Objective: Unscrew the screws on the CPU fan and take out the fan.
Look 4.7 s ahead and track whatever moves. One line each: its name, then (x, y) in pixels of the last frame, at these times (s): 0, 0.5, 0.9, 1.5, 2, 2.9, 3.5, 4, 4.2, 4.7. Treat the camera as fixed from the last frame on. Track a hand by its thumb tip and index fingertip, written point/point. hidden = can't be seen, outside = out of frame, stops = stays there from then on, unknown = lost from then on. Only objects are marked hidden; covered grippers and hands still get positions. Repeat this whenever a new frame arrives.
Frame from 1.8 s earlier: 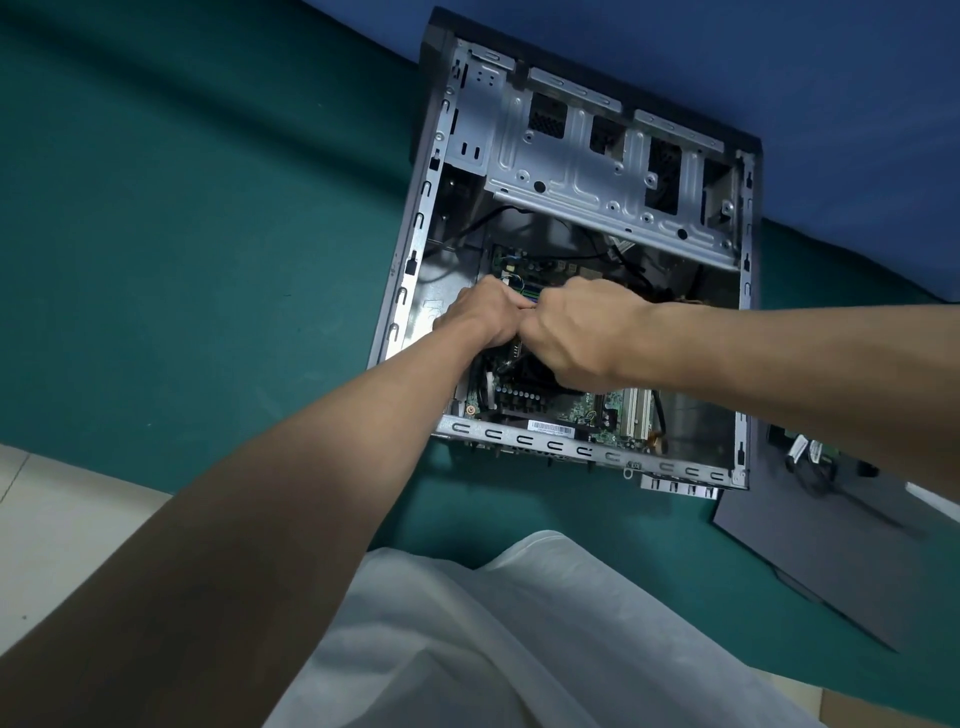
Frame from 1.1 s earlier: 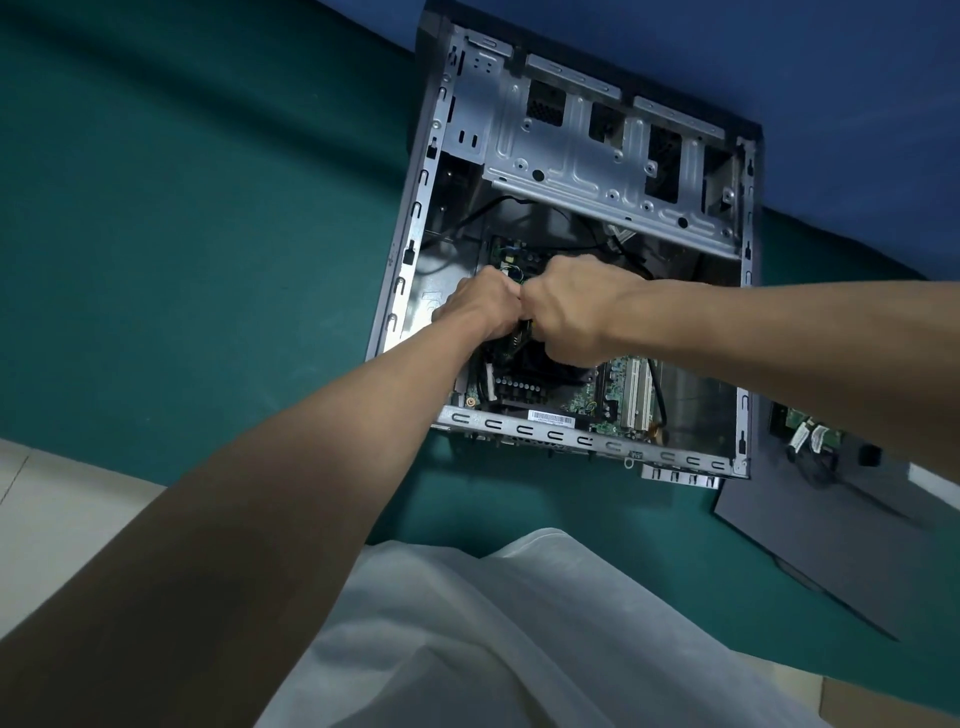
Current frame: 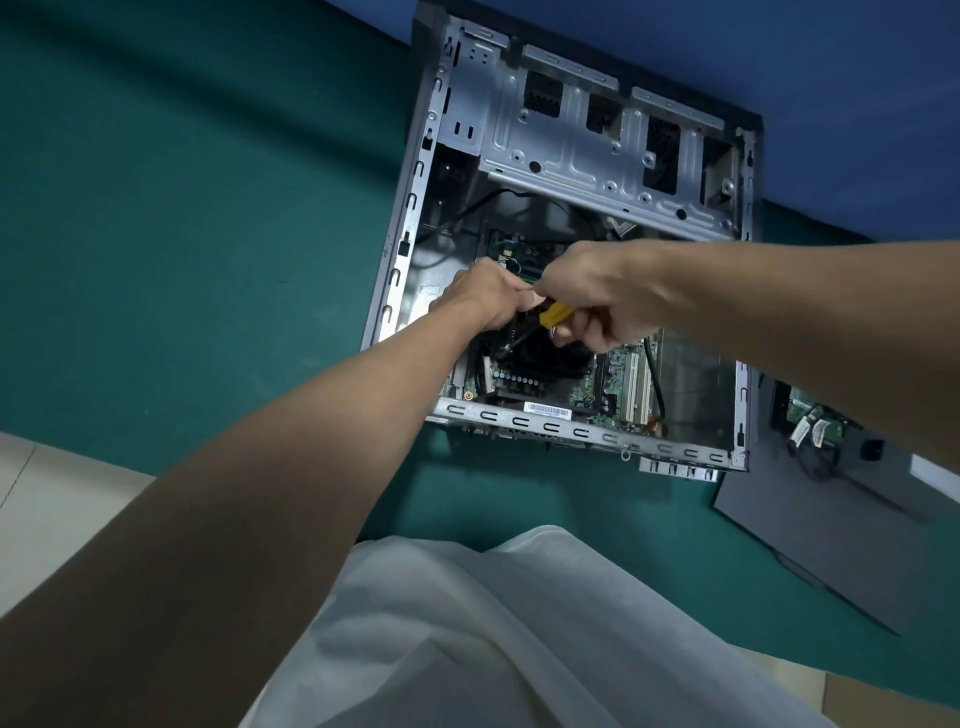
yellow-handled screwdriver: (549, 318) (533, 321) (536, 324) (542, 329) (556, 329) (530, 326) (531, 323) (539, 314) (567, 312) (528, 311)
left hand: (529, 303)/(537, 306) (512, 300)/(515, 306) (518, 299)/(520, 312) (528, 299)/(525, 312) (551, 292)/(545, 299) (462, 317)/(485, 308) (476, 321)/(489, 307) (492, 353)/(500, 342) (510, 363)/(506, 342) (497, 353)/(492, 343)
right hand: (535, 295)/(540, 327) (535, 311)/(558, 317) (540, 310)/(556, 321) (537, 316)/(535, 340) (600, 311)/(582, 299) (542, 391)/(560, 317) (555, 373)/(555, 300) (553, 366)/(553, 281) (558, 359)/(568, 271) (529, 377)/(555, 297)

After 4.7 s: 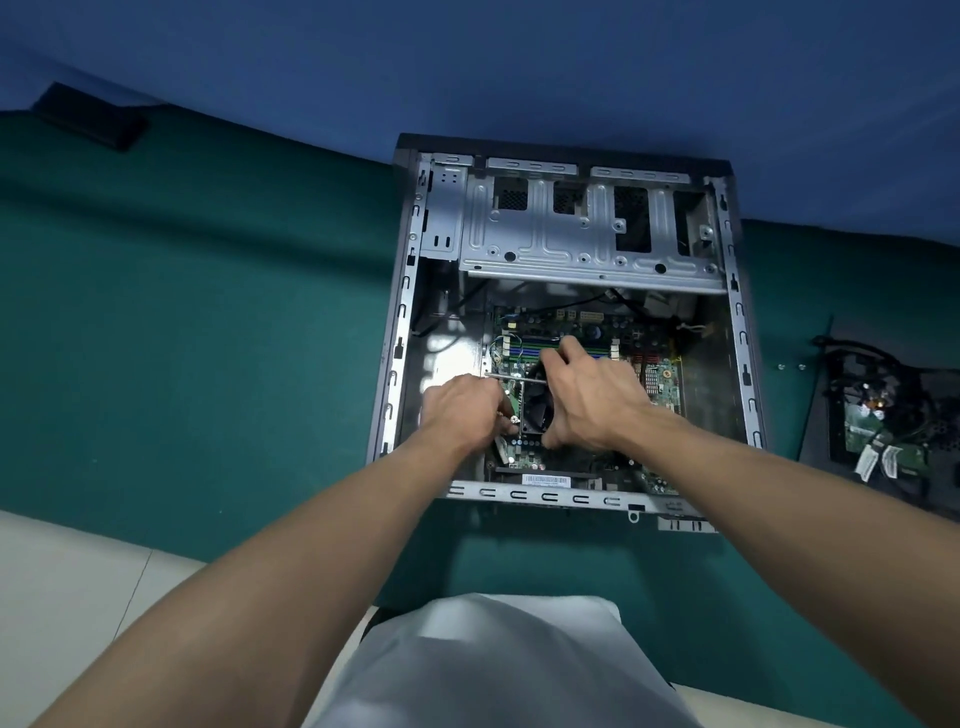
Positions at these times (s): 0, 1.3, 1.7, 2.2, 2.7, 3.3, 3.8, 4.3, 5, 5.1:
yellow-handled screwdriver: (531, 380) (575, 384) (571, 400) (559, 402) (537, 417) (531, 399) (528, 404) hidden hidden hidden
left hand: (511, 422)/(506, 412) (521, 432)/(517, 421) (527, 429)/(517, 411) (528, 427)/(510, 418) (528, 425)/(510, 419) (514, 428)/(497, 429) (516, 423)/(508, 415) (495, 404)/(495, 419) stops
right hand: (540, 443)/(556, 362) (582, 404)/(584, 394) (564, 398)/(563, 394) (553, 397)/(555, 403) (551, 391)/(572, 408) (530, 374)/(542, 406) (523, 393)/(550, 401) (510, 390)/(542, 407) (527, 395)/(543, 405) (508, 388)/(529, 404)

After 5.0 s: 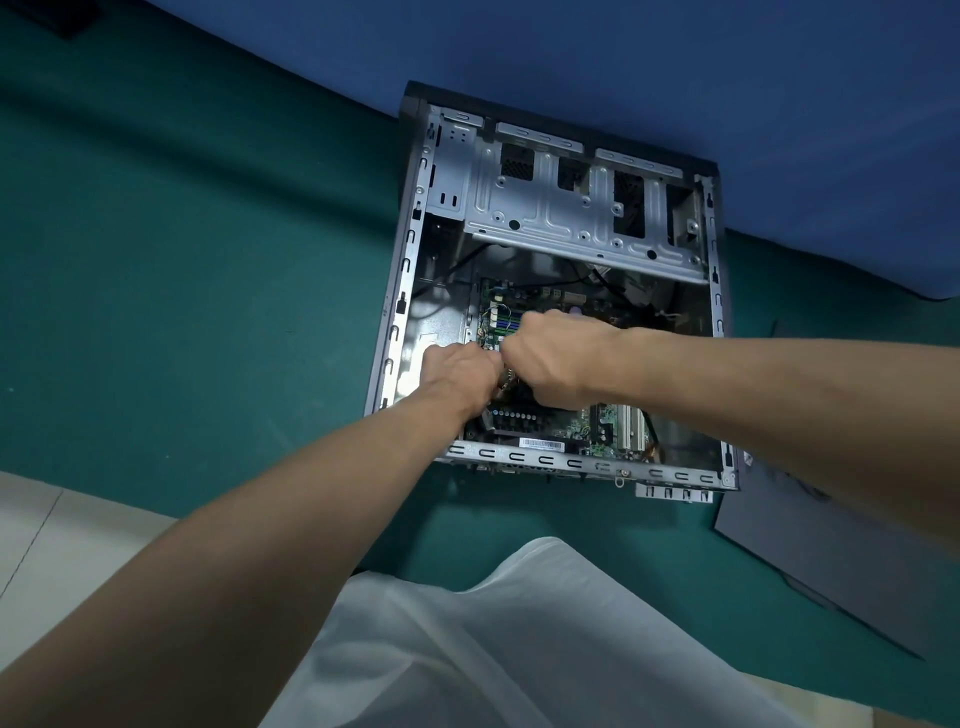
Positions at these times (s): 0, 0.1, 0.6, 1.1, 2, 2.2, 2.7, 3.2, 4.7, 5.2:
yellow-handled screwdriver: hidden hidden hidden (545, 313) (509, 317) (529, 334) (581, 337) (868, 345) (765, 409) (792, 503)
black CPU fan with heatsink: (543, 396) (543, 396) (543, 396) (543, 396) (543, 396) (543, 396) (558, 353) (803, 347) (739, 413) (745, 415)
left hand: (478, 372)/(485, 386) (479, 371)/(486, 383) (488, 383)/(482, 390) (510, 393)/(500, 378) (503, 395)/(467, 375) (502, 396)/(468, 373) (501, 382)/(483, 358) (602, 416)/(550, 399) (587, 415)/(540, 396) (585, 417)/(532, 405)
right hand: (523, 357)/(542, 366) (504, 349)/(525, 366) (524, 337)/(538, 349) (568, 334)/(557, 321) (508, 322)/(514, 329) (502, 360)/(533, 334) (545, 388)/(585, 333) (797, 349)/(860, 356) (742, 402)/(793, 384) (793, 513)/(799, 521)

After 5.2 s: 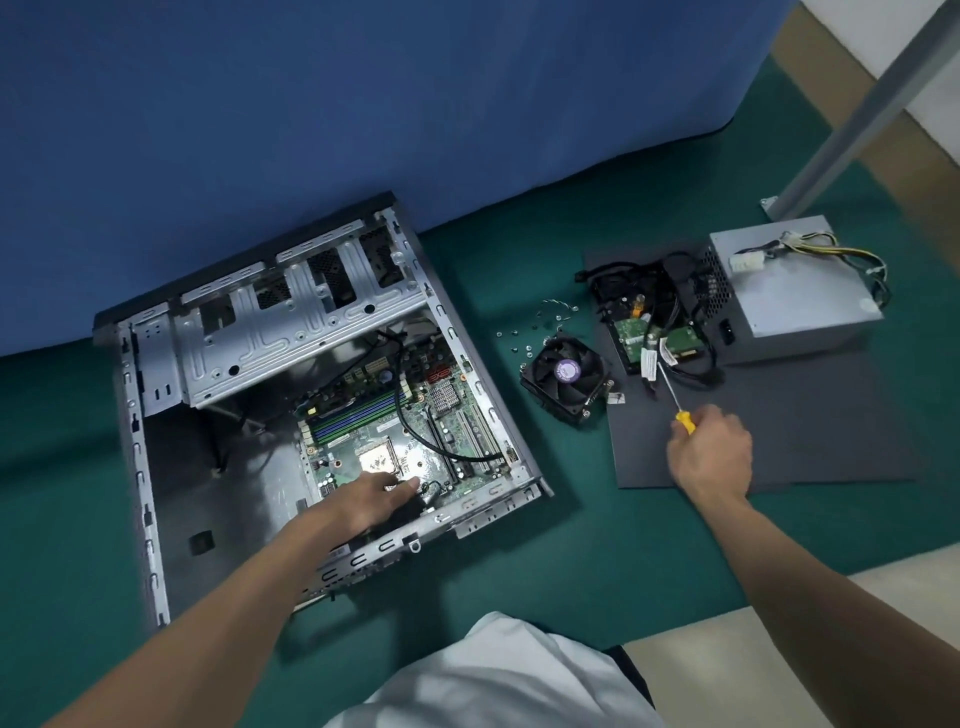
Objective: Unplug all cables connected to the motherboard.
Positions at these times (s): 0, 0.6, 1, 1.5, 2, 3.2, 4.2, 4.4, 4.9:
black cable with orange connector: (399, 407) (399, 407) (399, 407) (399, 407) (416, 387) (324, 415) (351, 423) stops
left hand: (420, 476)/(396, 482) (416, 473)/(397, 485) (445, 462)/(430, 441) (485, 449)/(479, 452) (480, 431)/(482, 454) (322, 452)/(331, 433) (438, 390)/(434, 373) (439, 366)/(433, 350) (455, 347)/(461, 349)
right hand: (683, 425)/(699, 426) (613, 428)/(630, 406) (464, 362)/(480, 385) (469, 362)/(490, 398) (468, 365)/(494, 399) (461, 361)/(487, 403) (441, 312)/(466, 350) stops

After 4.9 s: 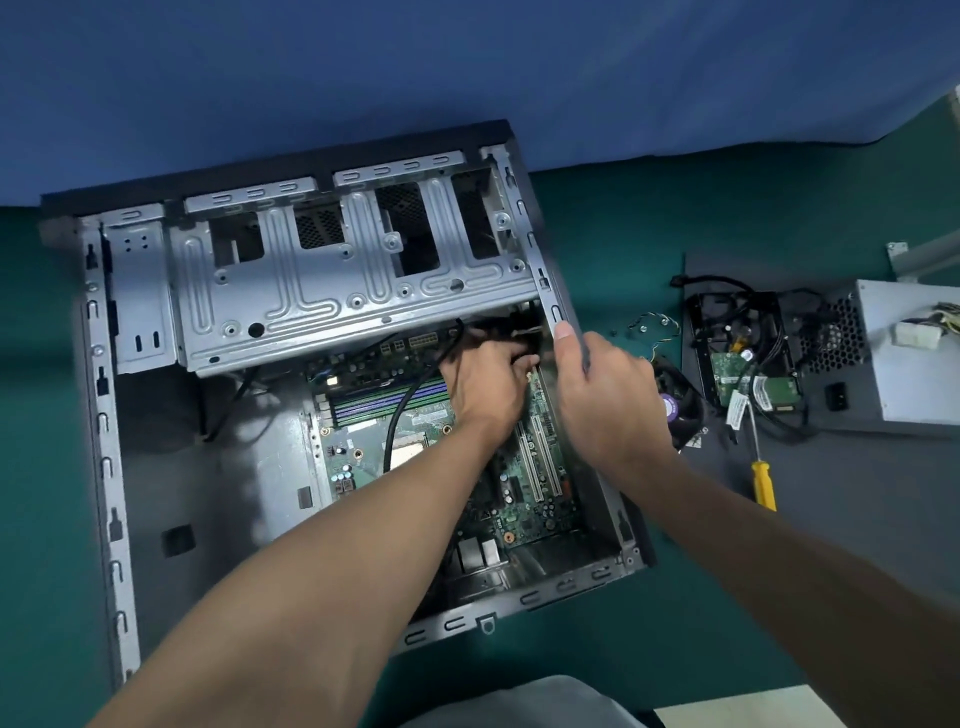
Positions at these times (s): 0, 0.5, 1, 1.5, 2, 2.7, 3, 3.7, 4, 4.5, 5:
black cable with orange connector: (396, 417) (396, 417) (396, 417) (291, 425) stops
black cable with white tag: hidden hidden hidden hidden hidden hidden hidden (463, 328) (462, 330) (474, 356) (488, 386)
left hand: (529, 343)/(530, 344) (535, 350)/(532, 344) (536, 348)/(533, 340) (369, 359)/(370, 384) (464, 407)/(489, 363) (464, 350)/(481, 333) (497, 338)/(492, 345) (504, 341)/(502, 351) (505, 340)/(510, 332) (492, 331)/(492, 345) (487, 445)/(488, 385)
right hand: (564, 322)/(560, 367) (567, 322)/(564, 372) (563, 319)/(565, 376) (562, 319)/(571, 389) (565, 321)/(574, 390) (564, 321)/(573, 388) (565, 322)/(573, 387) (564, 321)/(574, 385) (564, 320)/(571, 384) (561, 322)/(575, 382) (566, 322)/(571, 375)

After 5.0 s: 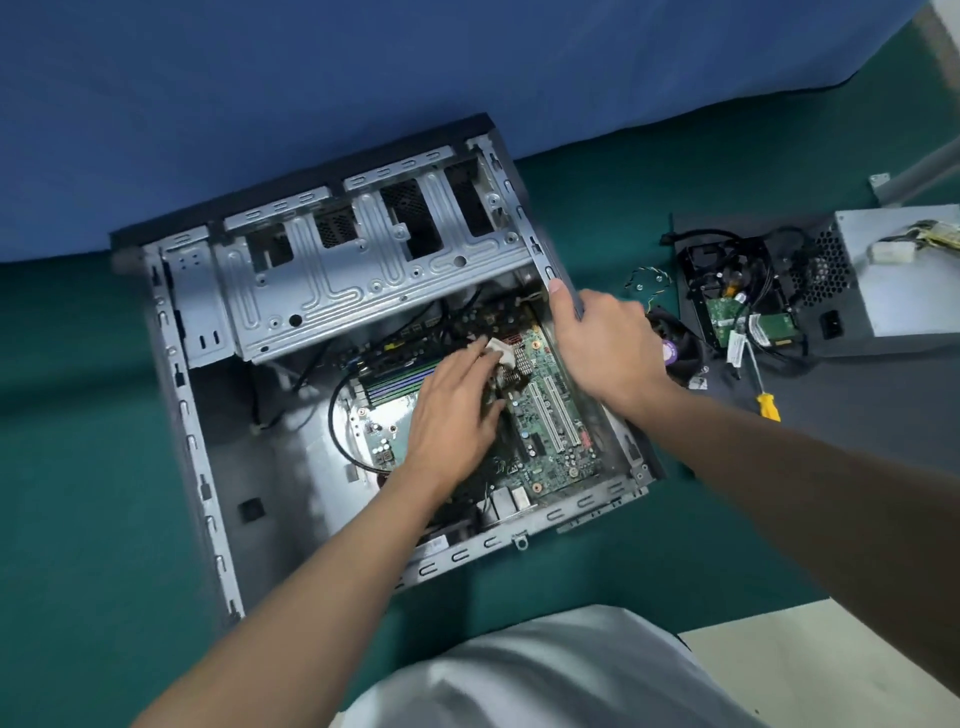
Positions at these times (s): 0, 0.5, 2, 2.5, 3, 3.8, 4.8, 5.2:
black cable with orange connector: (331, 408) (331, 408) (331, 408) (336, 420) (335, 412) (341, 413) (455, 434) (455, 434)
left hand: (505, 403)/(500, 350) (451, 474)/(439, 469) (456, 485)/(436, 462) (454, 486)/(435, 455) (357, 480)/(374, 455) (357, 448)/(348, 430) (368, 463)/(358, 398) (379, 468)/(362, 404)
right hand: (558, 277)/(572, 328) (538, 390)/(508, 353) (532, 442)/(522, 461) (520, 449)/(513, 466) (523, 435)/(516, 448) (416, 467)/(408, 475) (341, 370)/(351, 370) (363, 367)/(370, 371)

